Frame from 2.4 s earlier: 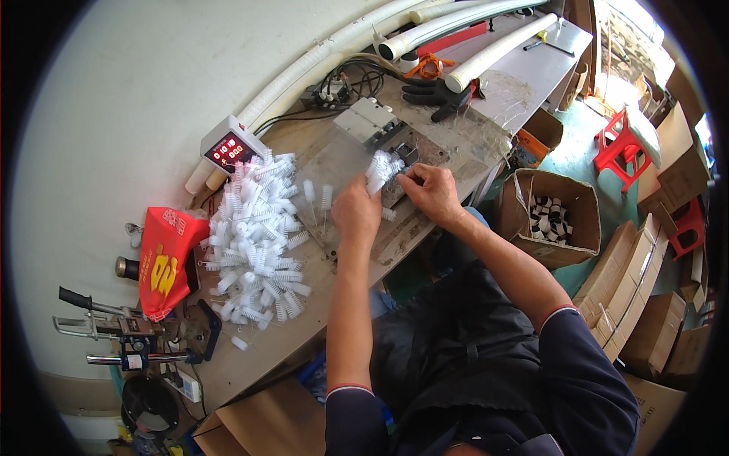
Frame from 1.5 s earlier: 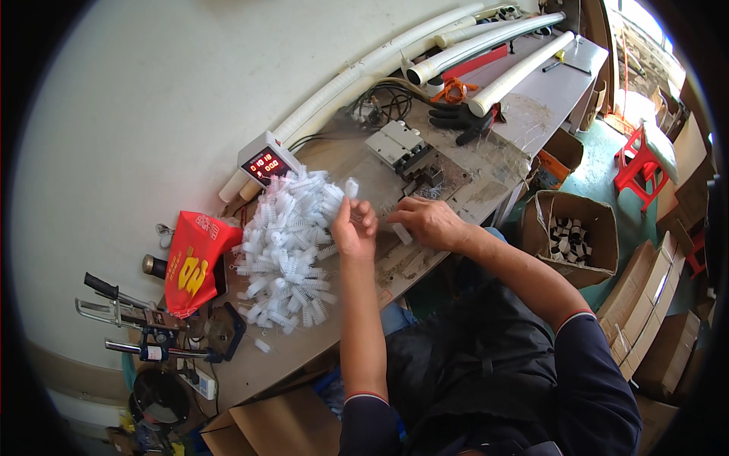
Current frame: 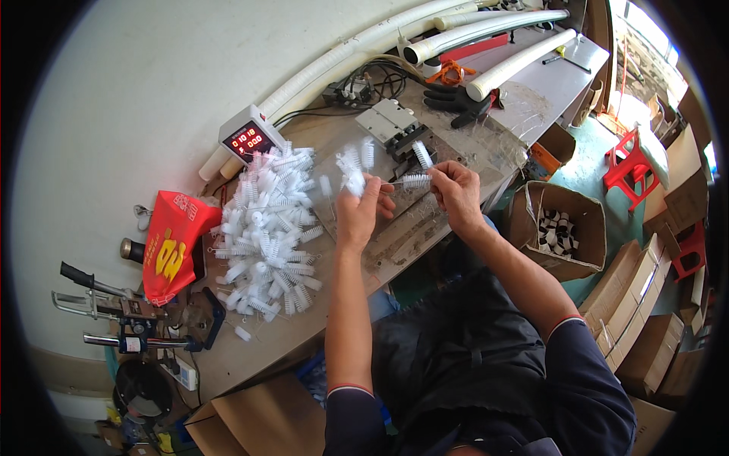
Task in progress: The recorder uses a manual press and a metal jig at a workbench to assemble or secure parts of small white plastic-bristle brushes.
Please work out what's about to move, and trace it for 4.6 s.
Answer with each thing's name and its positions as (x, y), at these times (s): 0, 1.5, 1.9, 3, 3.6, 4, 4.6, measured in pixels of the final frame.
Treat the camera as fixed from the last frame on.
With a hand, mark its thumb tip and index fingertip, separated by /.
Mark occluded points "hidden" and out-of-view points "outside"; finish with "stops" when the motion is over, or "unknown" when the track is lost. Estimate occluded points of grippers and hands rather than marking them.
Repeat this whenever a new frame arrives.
bunch of white bristle brushes: (353, 169) (350, 166) (351, 167) (417, 171) (287, 203) (278, 205) (299, 186)
small white bristle brush: (421, 155) (417, 165) (415, 165) (419, 191) hidden hidden hidden
small white bristle brush: (343, 196) (343, 196) (343, 196) (343, 196) (343, 196) (337, 195) (423, 173)
left hand: (376, 178)/(383, 184) (360, 176)/(361, 176) (357, 180)/(355, 174) (401, 188)/(402, 174) (297, 193)/(294, 189) (292, 193)/(299, 189) (316, 183)/(314, 174)
right hand: (431, 173)/(429, 180) (433, 175)/(435, 177) (433, 175)/(435, 175) (425, 179)/(432, 177) (360, 209)/(374, 202) (347, 210)/(356, 203) (436, 189)/(440, 188)

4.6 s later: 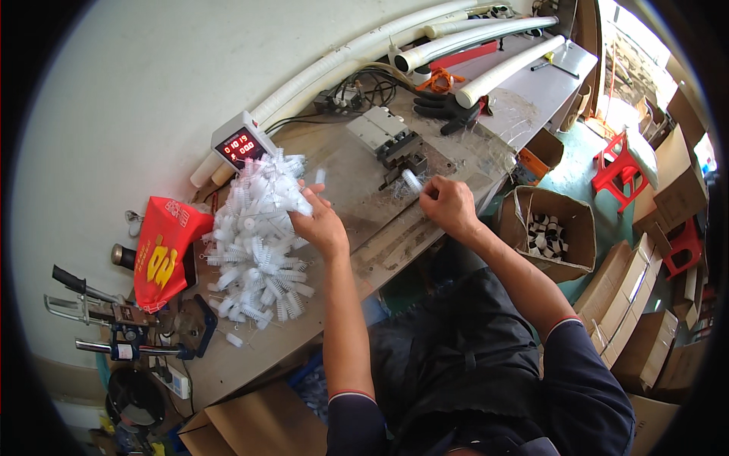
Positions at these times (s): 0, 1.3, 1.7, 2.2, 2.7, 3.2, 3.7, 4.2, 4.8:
bunch of white bristle brushes: (289, 194) (386, 179) (402, 178) (319, 175) (279, 202) (279, 202) (293, 189) (300, 183) (306, 181)
small white bristle brush: (411, 180) hidden (402, 197) hidden hidden hidden hidden hidden hidden
small white bristle brush: (320, 178) (320, 178) (320, 178) (320, 178) (320, 178) (324, 183) (413, 181) (409, 172) (407, 171)
left hand: (306, 190)/(304, 182) (376, 191)/(376, 183) (383, 196)/(386, 180) (331, 189)/(332, 183) (300, 193)/(302, 188) (304, 190)/(303, 186) (321, 186)/(320, 179) (327, 186)/(329, 180) (330, 186)/(331, 181)
right hand: (425, 196)/(428, 194) (413, 179)/(422, 185) (413, 180)/(421, 184) (390, 196)/(397, 197) (334, 195)/(338, 186) (346, 195)/(352, 192) (427, 198)/(430, 196) (423, 187)/(426, 186) (421, 182)/(427, 183)

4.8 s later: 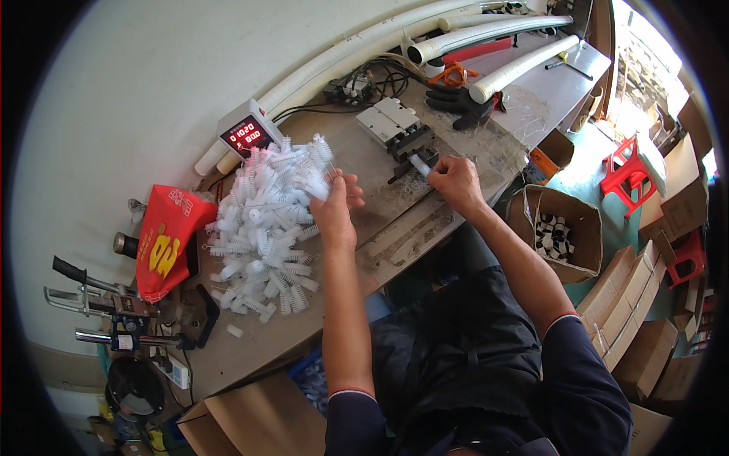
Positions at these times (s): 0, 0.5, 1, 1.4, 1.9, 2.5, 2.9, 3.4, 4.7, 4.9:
bunch of white bristle brushes: (313, 171) (347, 166) (349, 166) (368, 168) (400, 169) (369, 173) (373, 178) (372, 177) (340, 181) (315, 245)
small white bristle brush: (419, 165) (418, 165) (419, 165) (414, 161) (414, 164) (415, 168) (415, 174) (413, 177) stops
left hand: (338, 177)/(339, 172) (354, 181)/(354, 167) (356, 180)/(356, 168) (369, 181)/(366, 168) (385, 187)/(384, 172) (365, 189)/(366, 178) (365, 191)/(367, 181) (365, 192)/(370, 183) (359, 195)/(363, 193) (333, 259)/(339, 254)
right hand: (432, 177)/(438, 178) (430, 177)/(435, 177) (429, 179)/(433, 178) (422, 172)/(431, 178) (421, 172)/(431, 179) (428, 171)/(425, 166) (424, 180)/(421, 172) (426, 174)/(419, 171) (421, 178)/(418, 175) (431, 175)/(428, 172)

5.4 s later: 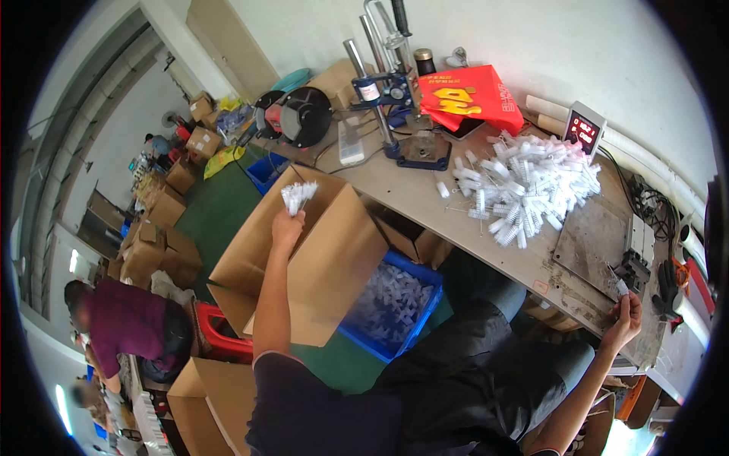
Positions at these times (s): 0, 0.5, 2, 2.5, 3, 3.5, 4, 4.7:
small white bristle brush: (622, 287) (494, 268) (488, 153) (458, 143) (462, 142) (453, 139) (458, 160) (420, 157)
blue manual lever press: (395, 96) (395, 96) (395, 96) (395, 96) (395, 96) (396, 98) (402, 108) (412, 106)
left hand: (301, 211)/(298, 207) (481, 277)/(489, 261) (498, 172)/(494, 164) (452, 145)/(453, 142) (455, 147)/(453, 144) (449, 144)/(445, 140) (452, 165)/(449, 160) (415, 163)/(418, 161)
right hand: (628, 296)/(628, 291) (508, 271)/(506, 268) (501, 267)/(500, 262) (502, 270)/(501, 264) (500, 275)/(500, 269) (502, 273)/(501, 268) (499, 272)/(501, 266) (500, 145)/(500, 140)

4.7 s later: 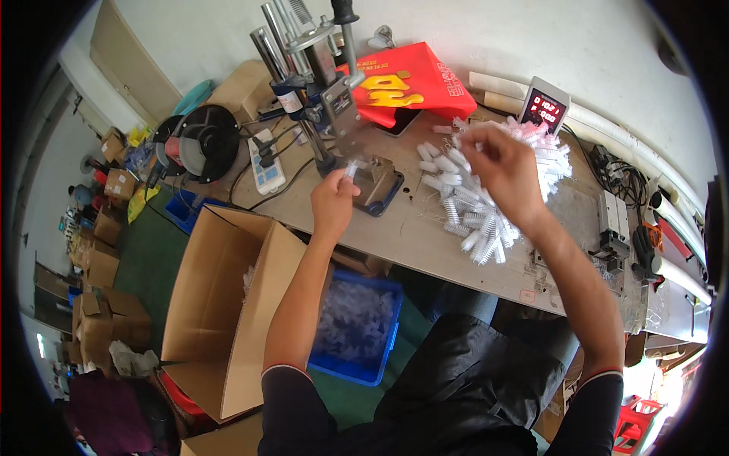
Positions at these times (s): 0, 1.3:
right hand: (468, 150)/(464, 142) outside/(421, 2)

